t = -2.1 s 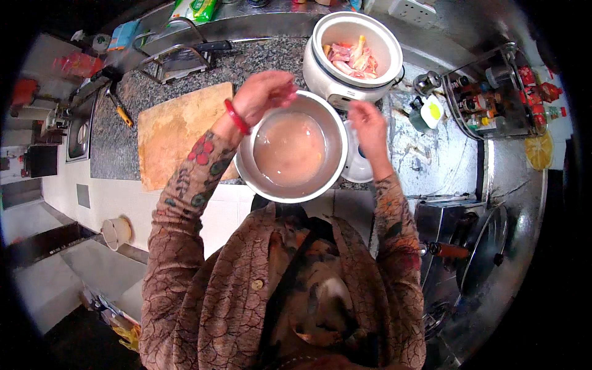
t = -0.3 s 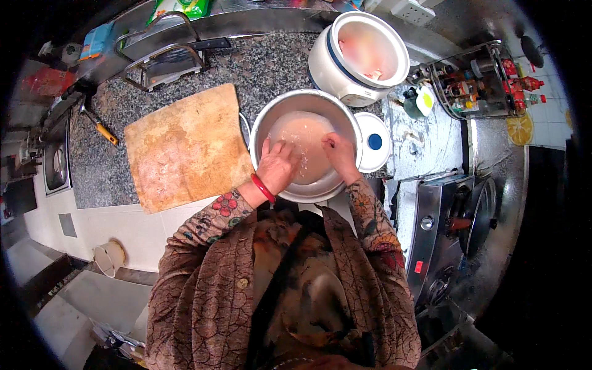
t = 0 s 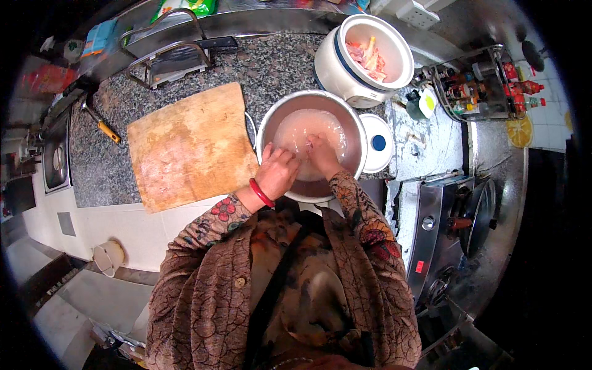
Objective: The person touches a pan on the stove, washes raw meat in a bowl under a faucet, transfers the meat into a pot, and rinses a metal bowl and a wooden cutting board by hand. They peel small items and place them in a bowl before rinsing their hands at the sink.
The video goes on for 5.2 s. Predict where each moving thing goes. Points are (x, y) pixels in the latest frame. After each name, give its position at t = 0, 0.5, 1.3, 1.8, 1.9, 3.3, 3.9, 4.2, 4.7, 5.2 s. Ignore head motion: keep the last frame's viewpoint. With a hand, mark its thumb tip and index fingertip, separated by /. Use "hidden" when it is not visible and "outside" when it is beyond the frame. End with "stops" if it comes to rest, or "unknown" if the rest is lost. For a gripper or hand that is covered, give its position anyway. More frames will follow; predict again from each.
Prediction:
stainless steel bowl: (311, 146) (311, 145) (313, 149) (310, 146) (309, 147) (61, 162) (64, 137) (81, 123) (53, 163) (49, 177)
left hand: (295, 172)/(298, 164) (300, 176)/(302, 171) (296, 175)/(299, 170) (265, 203)/(265, 199) (246, 213)/(246, 210) (78, 244)/(77, 243) (60, 203)/(61, 203) (56, 198)/(58, 198) (52, 183)/(62, 184) (58, 179)/(61, 178)
right hand: (309, 146)/(309, 142) (325, 144)/(326, 145) (373, 114)/(378, 112) (355, 147)/(353, 147) (358, 148)/(356, 149) (69, 138)/(70, 138) (60, 112)/(59, 112) (73, 96)/(74, 93) (60, 132)/(65, 130) (37, 176)/(41, 173)

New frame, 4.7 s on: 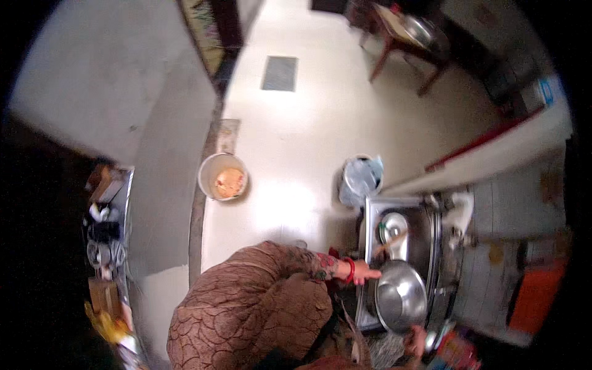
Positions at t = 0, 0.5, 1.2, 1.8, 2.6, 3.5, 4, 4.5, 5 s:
stainless steel bowl: (401, 296) (393, 263) (391, 250) (388, 246) (389, 262) (394, 304) (403, 274) (398, 291) (394, 266)
left hand: (380, 274)/(366, 281) (376, 262)/(373, 258) (378, 251)/(375, 250) (375, 247)/(371, 249) (367, 251)/(359, 253) (383, 278)/(378, 278) (404, 256)/(399, 255) (390, 260)/(389, 260) (399, 240)/(397, 240)
right hand: (416, 326)/(412, 328) (409, 228)/(407, 230) (398, 202)/(396, 203) (397, 200)/(394, 201) (423, 288)/(422, 287) (411, 323)/(407, 326) (392, 298)/(390, 300) (398, 320)/(397, 322) (380, 300)/(379, 301)

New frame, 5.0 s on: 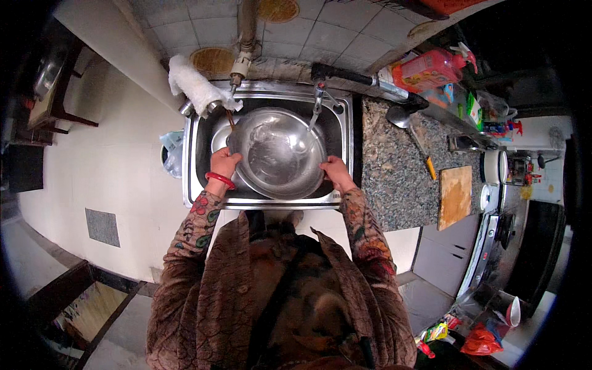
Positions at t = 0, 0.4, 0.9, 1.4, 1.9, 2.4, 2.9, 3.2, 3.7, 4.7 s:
stainless steel bowl: (277, 154) (264, 150) (306, 156) (330, 147) (362, 139) (375, 153) (409, 186) (422, 237) (376, 243) hidden
left hand: (241, 156)/(240, 158) (235, 160)/(232, 163) (264, 159)/(259, 159) (293, 141)/(296, 140) (311, 139)/(307, 134) (299, 123)/(288, 105) (316, 91)/(297, 89) (316, 74)/(302, 84) (305, 65)/(286, 70) (280, 104)/(269, 97)
right hand: (321, 165)/(322, 164) (306, 119)/(305, 116) (349, 142)/(359, 146) (358, 160)/(360, 154) (362, 167)/(367, 168) (369, 192)/(369, 196) (414, 227)/(418, 223) (409, 271)/(412, 269) (371, 265)/(371, 264) (403, 230)/(399, 230)

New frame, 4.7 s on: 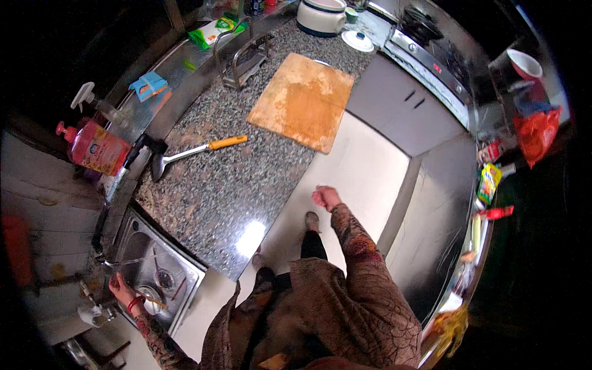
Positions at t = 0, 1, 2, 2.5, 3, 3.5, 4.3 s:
wooden cutting board: (302, 100) (314, 158) (204, 245) (178, 253) (170, 258) stops
left hand: (115, 273)/(113, 273) (305, 215)/(305, 214) (176, 288)/(171, 278) (150, 276)/(148, 269) (139, 267)/(139, 264) (180, 267)/(163, 254) (155, 260)/(143, 255)
right hand: (318, 186)/(316, 190) (374, 145)/(367, 149) (264, 222)/(255, 210) (216, 249)/(214, 245) (201, 261)/(202, 260) (191, 271)/(188, 255) (185, 276)/(181, 257)

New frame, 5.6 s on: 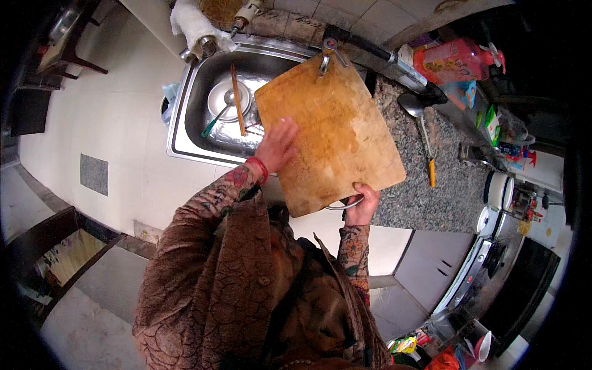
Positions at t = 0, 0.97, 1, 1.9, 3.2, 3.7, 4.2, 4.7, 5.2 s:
wooden cutting board: (327, 134) (337, 141) (337, 141) (336, 144) (340, 141) stops
left hand: (296, 151)/(297, 127) (292, 130)/(293, 124) (292, 130)/(293, 125) (340, 102)/(331, 87) (339, 109)/(335, 94) (342, 99)/(339, 99) (323, 84)/(326, 93) (361, 128)/(357, 103) (301, 120)/(284, 111)
right hand: (361, 185)/(367, 174) (369, 192)/(372, 183) (369, 192)/(372, 183) (368, 195)/(375, 182) (369, 193)/(376, 183) (370, 194)/(376, 183) (369, 194)/(375, 184) (369, 195)/(377, 181) (372, 195)/(374, 187)

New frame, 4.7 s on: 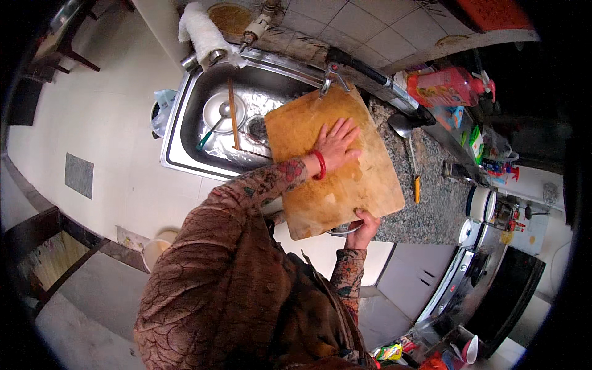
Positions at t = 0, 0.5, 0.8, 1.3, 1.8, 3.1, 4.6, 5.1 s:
wooden cutting board: (333, 161) (334, 161) (341, 159) (340, 161) (341, 167) (360, 192) (388, 196) (388, 196)
left hand: (353, 147)/(350, 123) (293, 136)/(276, 126) (341, 158)/(337, 134) (313, 171)/(304, 147) (326, 111)/(318, 97) (293, 90)/(290, 82) (316, 132)/(314, 130) (359, 177)/(364, 172)
right hand: (360, 212)/(367, 199) (362, 212)/(364, 204) (359, 214)/(367, 204) (355, 215)/(364, 205) (355, 220)/(362, 210) (381, 232)/(374, 232) (322, 274)/(321, 273) (285, 308)/(283, 307)

